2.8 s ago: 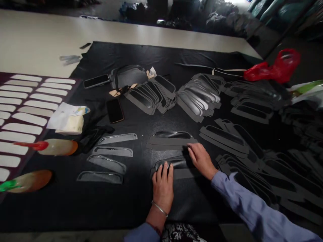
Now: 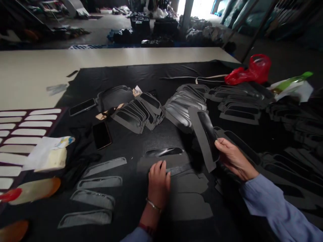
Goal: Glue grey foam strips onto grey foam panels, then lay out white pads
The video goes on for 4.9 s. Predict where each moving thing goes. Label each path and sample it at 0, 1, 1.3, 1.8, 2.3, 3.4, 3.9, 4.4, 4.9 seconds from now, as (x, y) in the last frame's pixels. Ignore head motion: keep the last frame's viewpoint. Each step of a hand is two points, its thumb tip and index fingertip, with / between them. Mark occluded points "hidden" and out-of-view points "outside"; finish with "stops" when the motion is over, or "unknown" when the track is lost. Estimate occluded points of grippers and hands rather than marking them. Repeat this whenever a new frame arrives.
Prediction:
grey foam panel with glossy strip: (204, 138) (165, 153) (166, 161) (170, 173) (157, 135) stops
glossy grey foam strip: (85, 218) (85, 218) (85, 218) (85, 218) (85, 218) (85, 218) (85, 218) (81, 220) (125, 219)
grey foam panel: (187, 205) (187, 205) (187, 205) (187, 205) (187, 205) (169, 208) (168, 212) stops
left hand: (167, 173)/(166, 162) (156, 162)/(156, 155) (160, 163)/(158, 151) (150, 183)/(145, 169) (148, 204)/(145, 191) (154, 227)/(148, 211) (92, 240)/(98, 237) (86, 231)/(92, 228) (124, 233)/(119, 221)
right hand: (214, 142)/(216, 145) (172, 149)/(175, 148) (173, 160)/(174, 160) (175, 164)/(179, 163) (162, 129)/(162, 131) (179, 190)/(184, 192) (114, 220)/(113, 221) (108, 227)/(108, 227) outside

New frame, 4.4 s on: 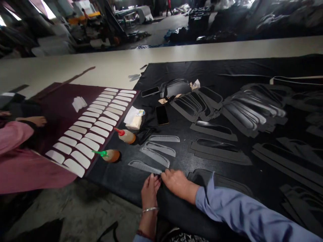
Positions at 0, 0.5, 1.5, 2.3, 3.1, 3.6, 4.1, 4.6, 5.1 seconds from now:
glossy grey foam strip: (145, 167) (180, 182) (211, 188) (209, 184) (209, 185) (219, 188) stops
left hand: (153, 175)/(154, 175) (184, 188)/(178, 179) (209, 201)/(216, 192) (203, 191)/(207, 186) (203, 193)/(204, 183) (201, 194)/(204, 183) (203, 195)/(205, 187) (204, 194)/(218, 186) (203, 195)/(218, 186)
right hand: (167, 179)/(165, 180) (185, 211)/(190, 210) (224, 201)/(223, 194) (221, 195)/(219, 189) (221, 193)/(215, 184) (246, 203)/(243, 201) (246, 201)/(245, 207) stops

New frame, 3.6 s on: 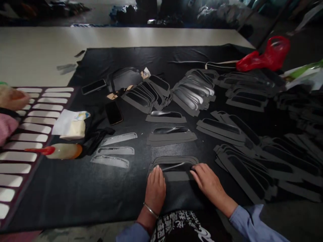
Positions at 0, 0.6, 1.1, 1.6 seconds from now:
left hand: (161, 179)/(162, 168) (162, 179)/(164, 171) (163, 178)/(173, 166) (163, 178)/(173, 165)

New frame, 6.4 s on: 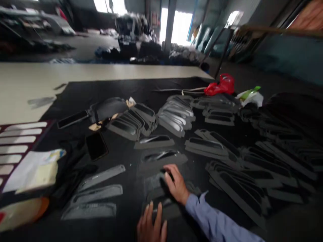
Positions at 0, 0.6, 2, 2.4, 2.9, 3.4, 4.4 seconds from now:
glossy grey foam strip: (164, 201) (164, 201) (175, 209) (172, 219) (161, 226) (160, 232) outside
grey foam panel: (168, 207) (168, 207) (175, 215) (173, 227) (161, 234) (160, 239) outside
right hand: (168, 176)/(164, 171) (175, 179)/(172, 170) (193, 198)/(191, 199) (194, 203)/(199, 210) (187, 217)/(194, 223) (184, 232)/(188, 241) outside

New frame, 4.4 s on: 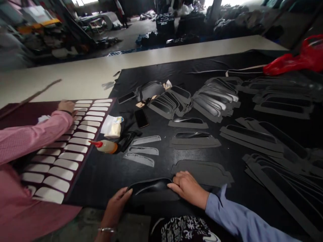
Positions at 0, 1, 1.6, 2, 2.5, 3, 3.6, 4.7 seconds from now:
glossy grey foam strip: (150, 186) (130, 187) stops
grey foam panel: (151, 192) (130, 192) stops
glossy grey foam strip: (139, 159) (133, 169) (184, 189) (197, 174) (192, 169) (195, 169) (202, 170) (202, 171)
left hand: (133, 190)/(133, 190) (141, 172)/(143, 170) (175, 192)/(181, 182) (185, 185)/(184, 173) (185, 180)/(185, 170) (186, 179)/(187, 170) stops
right hand: (169, 184)/(175, 188) (146, 180)/(148, 179) (188, 193)/(185, 181) (208, 181)/(205, 172) (203, 175)/(199, 167) (203, 175)/(200, 168) (215, 176)/(214, 168) (221, 174)/(221, 176)

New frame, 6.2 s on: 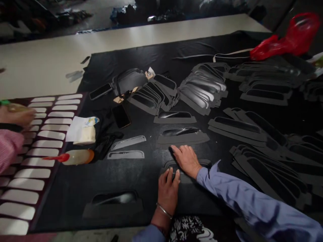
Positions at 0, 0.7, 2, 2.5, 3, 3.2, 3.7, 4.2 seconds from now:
glossy grey foam strip: (181, 169) (181, 169) (183, 176) (126, 195) (110, 214) (106, 216) (105, 217) (100, 219)
grey foam panel: (184, 175) (184, 175) (181, 180) (130, 199) (115, 216) (112, 218) (112, 221) (107, 225)
left hand: (176, 179)/(178, 171) (176, 180)/(176, 175) (178, 202)/(180, 198) (100, 202)/(109, 189) (88, 211)/(102, 192) (84, 212)/(100, 191) (83, 216)/(97, 203) unknown
right hand: (176, 154)/(171, 148) (182, 155)/(178, 148) (195, 194)/(194, 172) (138, 211)/(137, 189) (80, 209)/(98, 211) (79, 208)/(98, 209) (94, 208)/(105, 205) (111, 217)/(120, 220)

